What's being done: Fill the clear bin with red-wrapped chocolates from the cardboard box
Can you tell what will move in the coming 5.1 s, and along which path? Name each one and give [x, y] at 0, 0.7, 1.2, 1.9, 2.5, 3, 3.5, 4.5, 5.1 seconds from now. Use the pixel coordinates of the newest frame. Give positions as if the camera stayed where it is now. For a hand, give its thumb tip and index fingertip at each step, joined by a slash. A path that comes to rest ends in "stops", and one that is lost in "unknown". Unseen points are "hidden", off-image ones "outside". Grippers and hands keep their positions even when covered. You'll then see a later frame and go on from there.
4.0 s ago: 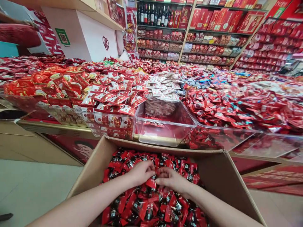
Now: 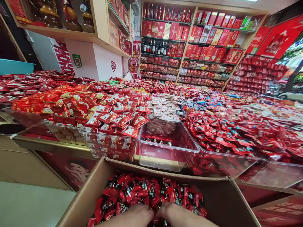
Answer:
red and black wrapped chocolate: hidden hidden [166, 197] [179, 151] [156, 153] [146, 154] stops
left hand: outside/[155, 226] outside/[152, 216] [166, 197]/[167, 202] [156, 185]/[158, 197] outside/[161, 226] outside outside outside [159, 190]/[160, 187]
right hand: outside/[158, 226] outside/[158, 219] [171, 190]/[169, 190] [187, 148]/[182, 145] [151, 149]/[151, 147] [151, 149]/[152, 147] [154, 151]/[152, 152] outside [164, 199]/[161, 211]

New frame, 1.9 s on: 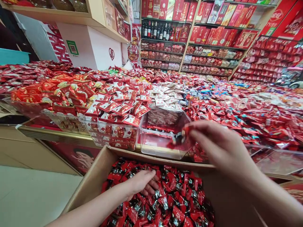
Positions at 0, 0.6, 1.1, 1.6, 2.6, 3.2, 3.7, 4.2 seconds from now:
red and black wrapped chocolate: [179, 137] [156, 141] [147, 143] stops
left hand: [156, 171]/[158, 181] [157, 210]/[161, 206] [157, 211]/[160, 208] [156, 213]/[156, 207] [151, 216]/[156, 211] [159, 175]/[160, 173] [159, 172]/[159, 170] [165, 179]/[169, 177]
right hand: [188, 135]/[184, 132] [152, 138]/[151, 136] [152, 138]/[152, 137] [155, 140]/[153, 141] [159, 221]/[157, 218] [164, 183]/[161, 194] [167, 187]/[164, 172] [172, 173]/[171, 180]

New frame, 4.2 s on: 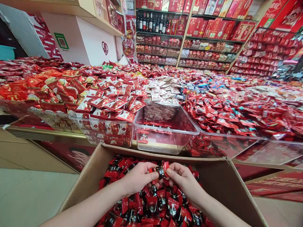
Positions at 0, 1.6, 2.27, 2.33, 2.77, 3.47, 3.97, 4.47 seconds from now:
red and black wrapped chocolate: [161, 171] [156, 141] [154, 141] [154, 141] [153, 139] stops
left hand: [162, 174]/[166, 172] [152, 214]/[157, 204] [149, 214]/[153, 206] [149, 215]/[152, 206] [145, 222]/[150, 211] [153, 205]/[152, 201] [158, 169]/[154, 171] [158, 169]/[159, 171]
right hand: [168, 168]/[168, 175] [158, 133]/[158, 132] [154, 139]/[154, 139] [154, 139]/[154, 139] [155, 121]/[156, 121] [163, 215]/[159, 202] [162, 183]/[163, 188] [163, 186]/[164, 187]

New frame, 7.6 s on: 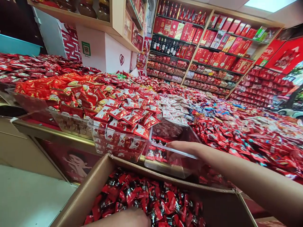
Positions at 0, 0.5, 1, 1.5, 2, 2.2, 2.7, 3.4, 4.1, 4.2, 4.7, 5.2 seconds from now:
red and black wrapped chocolate: hidden hidden hidden [168, 194] [167, 200] [166, 205] [175, 205] [177, 159] stops
right hand: [172, 160]/[170, 161] [170, 145]/[169, 146] [168, 219]/[164, 212] [180, 192]/[177, 198] [176, 199]/[177, 205] [176, 211]/[171, 197] [203, 222]/[194, 214] [179, 159]/[180, 158] [180, 146]/[177, 146] [182, 172]/[178, 175] outside [174, 207]/[172, 205]

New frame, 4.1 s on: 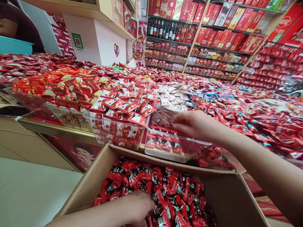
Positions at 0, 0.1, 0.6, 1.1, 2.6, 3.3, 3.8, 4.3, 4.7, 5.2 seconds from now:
red and black wrapped chocolate: hidden hidden hidden [169, 180] [166, 180] [173, 119] [154, 147] stops
left hand: outside/[151, 215] outside/[152, 219] [158, 204]/[157, 207] [167, 175]/[164, 178] [164, 178]/[164, 170] [162, 180]/[162, 182] [163, 194]/[165, 191] [164, 198]/[166, 196] [163, 197]/[165, 195] [163, 199]/[165, 197]
right hand: [176, 131]/[174, 132] [176, 154]/[172, 157] [169, 221]/[165, 210] [172, 187]/[171, 186] [171, 188]/[168, 183] [184, 128]/[180, 122] [164, 148]/[158, 147] stops

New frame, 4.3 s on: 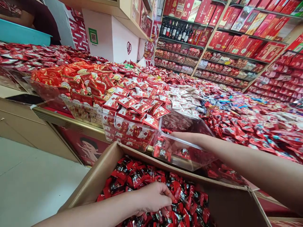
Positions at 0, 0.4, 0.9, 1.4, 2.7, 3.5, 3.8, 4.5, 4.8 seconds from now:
red and black wrapped chocolate: hidden hidden hidden hidden hidden [181, 194] [177, 186] [182, 195] [196, 128]
right hand: [173, 151]/[167, 152] [175, 150]/[171, 152] [174, 150]/[168, 151] [174, 129]/[174, 126] outside/[173, 221] [188, 192]/[181, 194] [191, 184]/[184, 180] [199, 210]/[188, 199] [198, 132]/[198, 131]

